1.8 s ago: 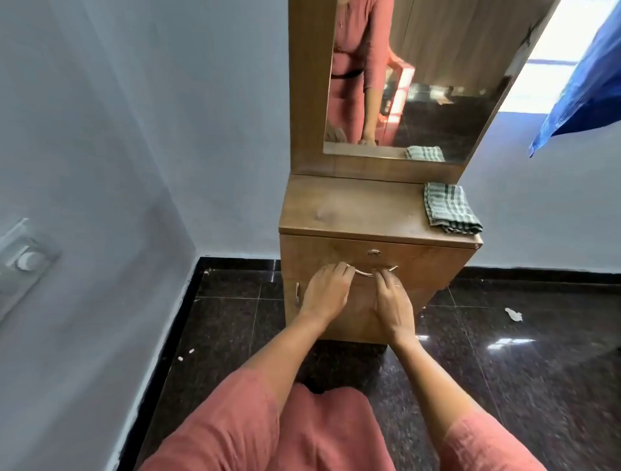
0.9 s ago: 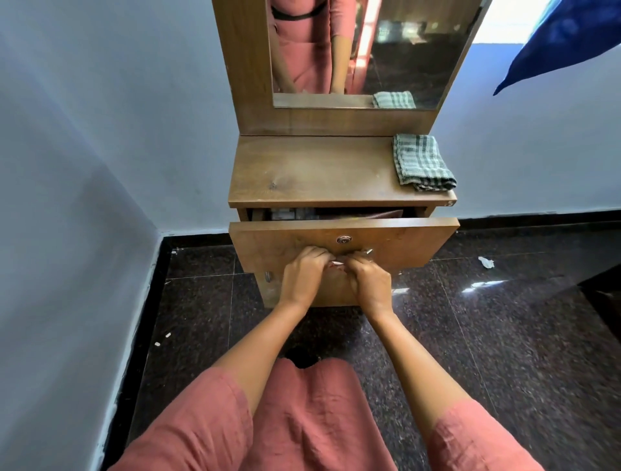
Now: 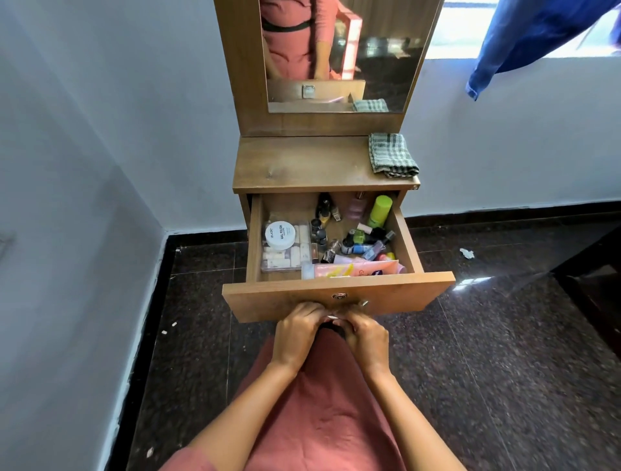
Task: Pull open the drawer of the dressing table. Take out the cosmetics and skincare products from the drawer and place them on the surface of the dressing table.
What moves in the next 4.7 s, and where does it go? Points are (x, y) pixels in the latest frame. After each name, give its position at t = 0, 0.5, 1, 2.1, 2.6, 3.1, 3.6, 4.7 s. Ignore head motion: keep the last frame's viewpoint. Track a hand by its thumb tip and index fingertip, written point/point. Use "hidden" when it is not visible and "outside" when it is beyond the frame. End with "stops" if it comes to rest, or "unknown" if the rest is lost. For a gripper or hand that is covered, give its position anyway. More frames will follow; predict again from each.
pink Vaseline lotion tube: (351, 269) (351, 269) (351, 269) (337, 224) (314, 151) (319, 125) (321, 127) (328, 134)
pink bottle with white cap: (351, 259) (351, 259) (351, 259) (351, 259) (351, 259) (351, 259) (351, 259) (358, 279)
left hand: (325, 320)/(329, 320) (326, 340)/(333, 336) (321, 268)/(326, 260) (307, 246)/(300, 228) (288, 158)/(283, 168) (298, 127)/(291, 139) (295, 132)/(291, 141) (346, 284)/(339, 287)
right hand: (336, 320)/(335, 316) (342, 338)/(337, 335) (374, 264)/(367, 256) (377, 231)/(385, 213) (347, 181)/(356, 158) (353, 147)/(355, 145) (356, 146)/(358, 144) (365, 277)/(353, 265)

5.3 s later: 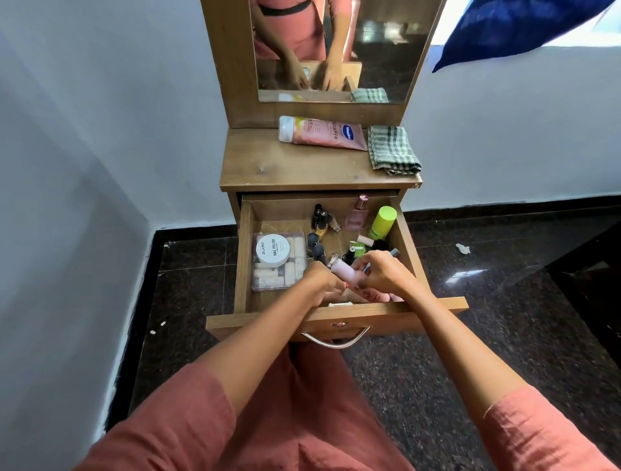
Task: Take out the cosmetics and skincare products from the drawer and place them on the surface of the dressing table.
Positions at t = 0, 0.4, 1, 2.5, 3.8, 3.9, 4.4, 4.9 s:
pink bottle with white cap: (355, 278) (347, 241) (283, 126) (265, 106) stops
gold nail polish with round black cap: (313, 241) (313, 241) (313, 241) (313, 241) (308, 240) (306, 238) (292, 180) (281, 138)
silver nail polish with round black cap: (318, 253) (318, 253) (318, 253) (318, 253) (320, 247) (323, 244) (314, 185) (298, 136)
left hand: (345, 293)/(341, 286) (337, 251)/(334, 234) (279, 126)/(272, 114) (254, 109)/(248, 99) (305, 243)/(318, 231) (307, 238)/(314, 224) (292, 176)/(292, 157) (282, 129)/(279, 113)
right hand: (356, 282)/(351, 273) (347, 246)/(346, 225) (283, 126)/(287, 109) (281, 112)/(285, 97) (321, 253)/(319, 235) (324, 249)/(324, 233) (316, 183)/(318, 169) (300, 134)/(301, 126)

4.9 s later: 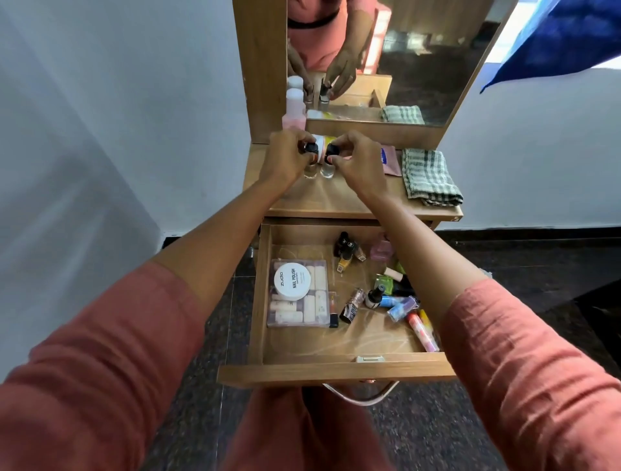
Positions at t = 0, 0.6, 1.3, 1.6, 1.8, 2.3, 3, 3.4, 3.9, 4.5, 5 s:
rose nail polish with square black cap: (334, 310) (334, 310) (334, 310) (334, 310) (334, 314) (336, 312) (328, 234) (332, 180) (342, 166) stops
pink glitter nail polish with black cap: (352, 306) (352, 306) (352, 306) (352, 306) (350, 310) (348, 308) (356, 236) (365, 175) (356, 162) stops
left hand: (312, 153)/(310, 135) (306, 156)/(309, 136) (335, 240)/(344, 236) (331, 314)/(336, 300) (335, 329)/(336, 294) (344, 319)/(340, 284) (330, 227)/(333, 228) (338, 180)/(336, 167) (337, 158)/(347, 146) (332, 155)/(346, 124) (341, 162)/(352, 138)
right hand: (332, 159)/(333, 150) (330, 164)/(326, 148) (355, 258)/(347, 254) (363, 301)/(346, 295) (360, 303)/(339, 296) (355, 303)/(339, 301) (359, 241)/(358, 224) (364, 177)/(364, 164) (359, 160)/(356, 147) (354, 164)/(355, 145) (370, 176)/(372, 160)

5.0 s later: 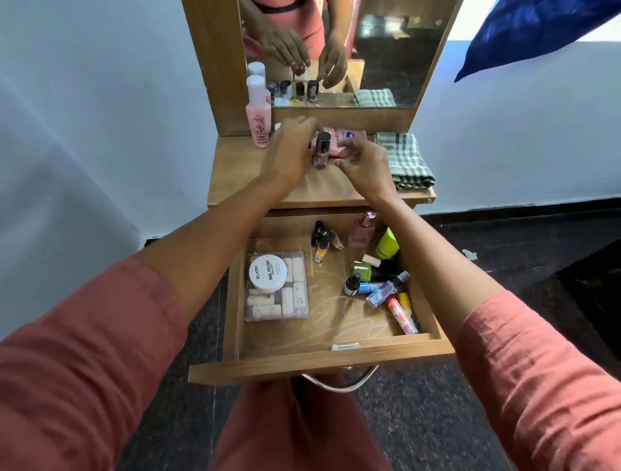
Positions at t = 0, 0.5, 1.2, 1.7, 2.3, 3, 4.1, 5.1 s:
dark nail polish with white label: (352, 285) (352, 285) (353, 282) (348, 271) (345, 157) (336, 152) (338, 147) (338, 147)
small blue spray bottle: (387, 289) (387, 289) (384, 298) (384, 277) (372, 159) (352, 145) stops
blue lip balm tube: (370, 287) (370, 287) (370, 287) (370, 287) (370, 287) (370, 287) hidden (379, 232)
red lip balm tube: (401, 316) (401, 316) (401, 316) (401, 316) (401, 316) (401, 316) (394, 311) (394, 264)
left hand: (307, 149)/(317, 124) (333, 251)/(345, 242) (352, 280)/(358, 270) (353, 261)/(357, 249) (344, 141)/(353, 127) (331, 125)/(339, 119) (375, 290)/(379, 287) (374, 240)/(374, 232)
right hand: (339, 162)/(340, 146) (364, 245)/(354, 243) (388, 291)/(376, 281) (387, 276)/(382, 266) (375, 157)/(376, 145) (367, 137)/(355, 128) (395, 288)/(395, 290) (377, 258)/(402, 267)

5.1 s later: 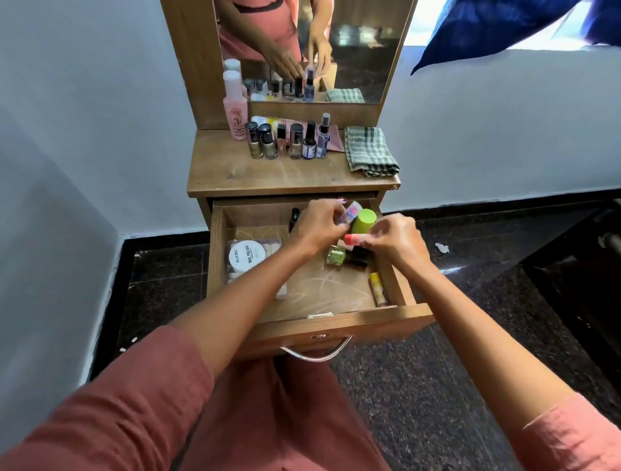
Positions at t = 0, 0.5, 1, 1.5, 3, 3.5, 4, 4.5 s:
blue lip balm tube: (349, 214) (332, 147) stops
red lip balm tube: (362, 240) (354, 144) (344, 144) stops
yellow lip balm tube: (377, 289) (377, 289) (377, 289) (377, 289) hidden hidden (346, 219) (318, 147)
dark nail polish with pale pink cap: (351, 246) (351, 246) (351, 246) (351, 246) (355, 248) (350, 245) (311, 188) (299, 151)
left hand: (345, 222)/(345, 214) (334, 158)/(330, 153) (330, 150)/(329, 144) (328, 150)/(322, 143) (344, 246)/(343, 244) (351, 240)/(349, 236) (317, 180)/(313, 166) (306, 139)/(302, 127)
right hand: (347, 236)/(370, 244) (355, 144)/(357, 140) (346, 144)/(348, 133) (349, 147)/(350, 135) (375, 296)/(367, 295) (367, 283)/(358, 285) (346, 214)/(347, 202) (323, 146)/(331, 143)

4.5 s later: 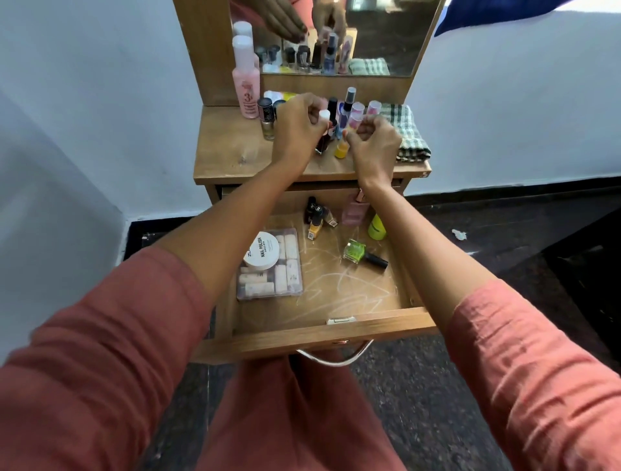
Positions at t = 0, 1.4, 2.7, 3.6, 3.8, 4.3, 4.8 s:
yellow lip balm tube: (349, 131) (329, 133) stops
yellow nail polish with black cap: (314, 224) (316, 219) (292, 137) (290, 127) stops
green nail polish with black cap: (360, 253) (360, 253) (313, 135) (306, 129) stops
gold glitter nail polish with black cap: (328, 217) (328, 217) (328, 217) (328, 217) (328, 217) (322, 227) (315, 239)
left hand: (327, 119)/(322, 104) (319, 214)/(326, 199) (298, 113)/(296, 101) (277, 107)/(291, 94) (288, 136)/(297, 130) (293, 203)/(313, 186) (306, 206)/(315, 192)
right hand: (346, 126)/(355, 123) (371, 241)/(365, 240) (320, 118)/(317, 111) (327, 108)/(314, 94) (321, 146)/(314, 149) (314, 232)/(300, 223) (325, 252)/(323, 253)

